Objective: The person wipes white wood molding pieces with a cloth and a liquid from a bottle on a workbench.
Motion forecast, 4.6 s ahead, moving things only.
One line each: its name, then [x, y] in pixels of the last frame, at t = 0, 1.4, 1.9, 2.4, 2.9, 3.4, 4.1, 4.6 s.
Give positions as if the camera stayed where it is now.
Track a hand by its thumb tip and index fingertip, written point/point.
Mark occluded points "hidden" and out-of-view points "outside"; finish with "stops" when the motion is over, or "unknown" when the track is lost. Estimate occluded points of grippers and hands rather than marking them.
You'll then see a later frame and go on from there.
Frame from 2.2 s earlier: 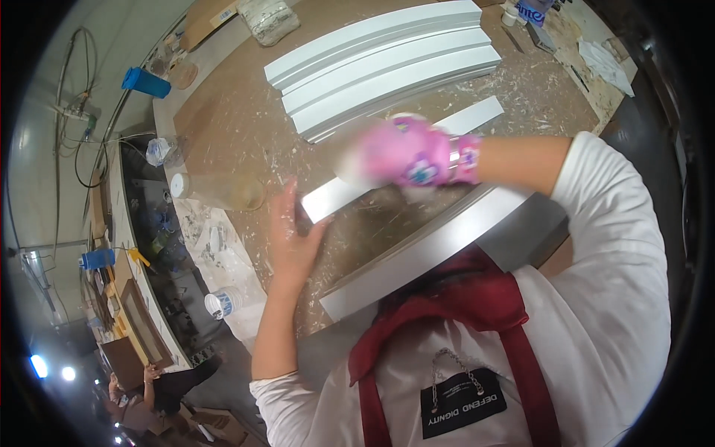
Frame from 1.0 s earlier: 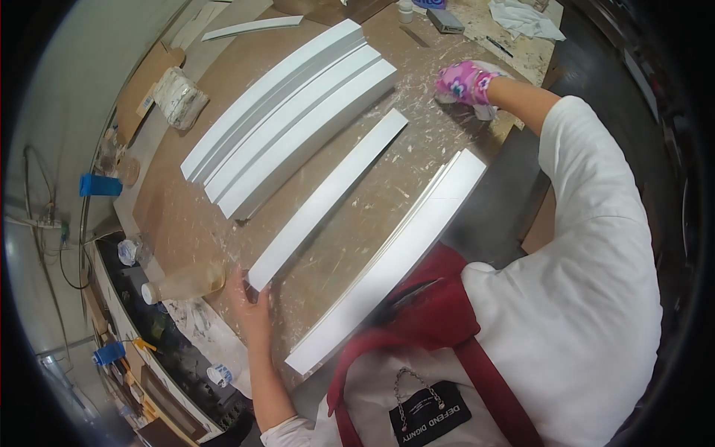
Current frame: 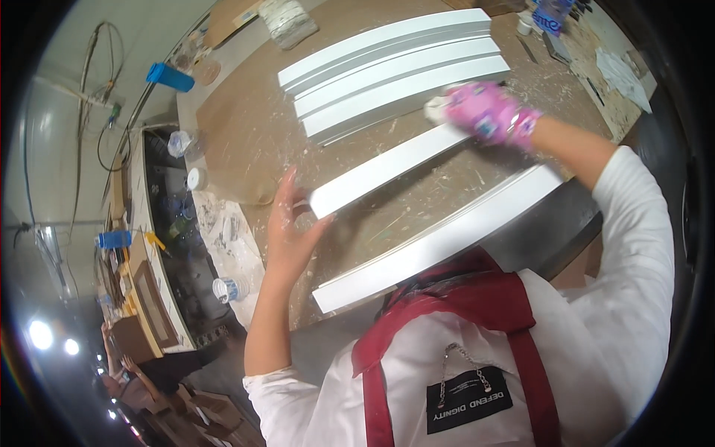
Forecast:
white wiping cloth: [449, 110] [515, 93] [515, 93] [515, 93] [515, 93] [498, 94] [395, 168] [521, 92]
white wood molding strip: [397, 160] [395, 158] [398, 241] [433, 242] [448, 243] stops
white wood molding strip: [378, 37] [378, 37] [378, 37] [378, 37] [378, 37] [376, 36] [415, 146] [413, 147]
left hand: [323, 222]/[289, 175] [299, 190]/[306, 189] [307, 305]/[297, 270] [330, 312]/[317, 279] [284, 166]/[264, 138] [285, 106]/[272, 88] [335, 198]/[321, 168] [315, 200]/[306, 179]
right hand: [453, 122]/[440, 121] [473, 135]/[447, 110] [491, 225]/[490, 175] [482, 238]/[461, 195] [531, 94]/[534, 62] [519, 104]/[522, 89] [415, 169]/[387, 141] [535, 109]/[530, 94]

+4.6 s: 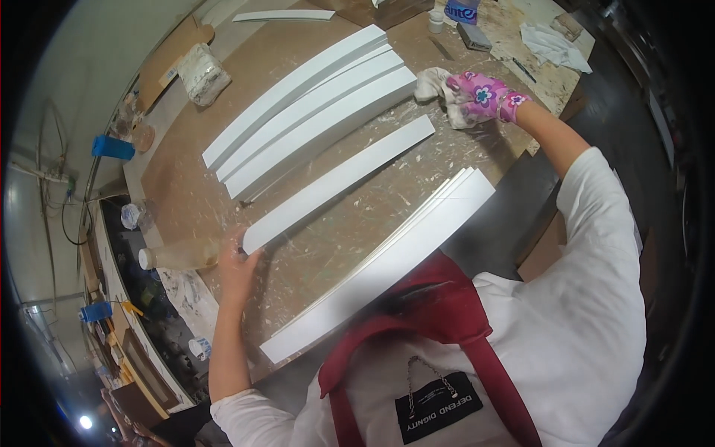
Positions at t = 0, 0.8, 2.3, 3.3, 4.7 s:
white wiping cloth: [444, 95] [367, 144] [210, 205] [410, 119] [341, 174]
white wood molding strip: [337, 181] [297, 197] [330, 172] [326, 197] [298, 209]
left hand: [257, 250]/[244, 232] [254, 257]/[231, 236] [231, 252]/[249, 269] [268, 270]/[264, 266] [269, 249]/[245, 235]
right hand: [463, 109]/[455, 94] [385, 146]/[382, 143] [261, 252]/[237, 230] [419, 122]/[414, 117] [351, 163]/[342, 153]

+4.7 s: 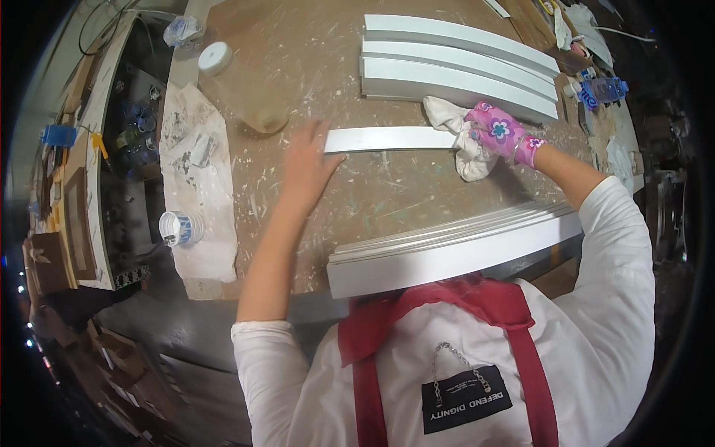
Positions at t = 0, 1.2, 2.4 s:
white wiping cloth: [463, 139] [411, 131] [430, 123]
clear plastic bottle with white cap: [245, 91] [245, 91] [355, 123]
left hand: [340, 157]/[326, 125] [366, 137]/[363, 119] [319, 140]/[323, 88]
right hand: [473, 136]/[468, 122] [427, 120]/[421, 103] [441, 113]/[425, 103]

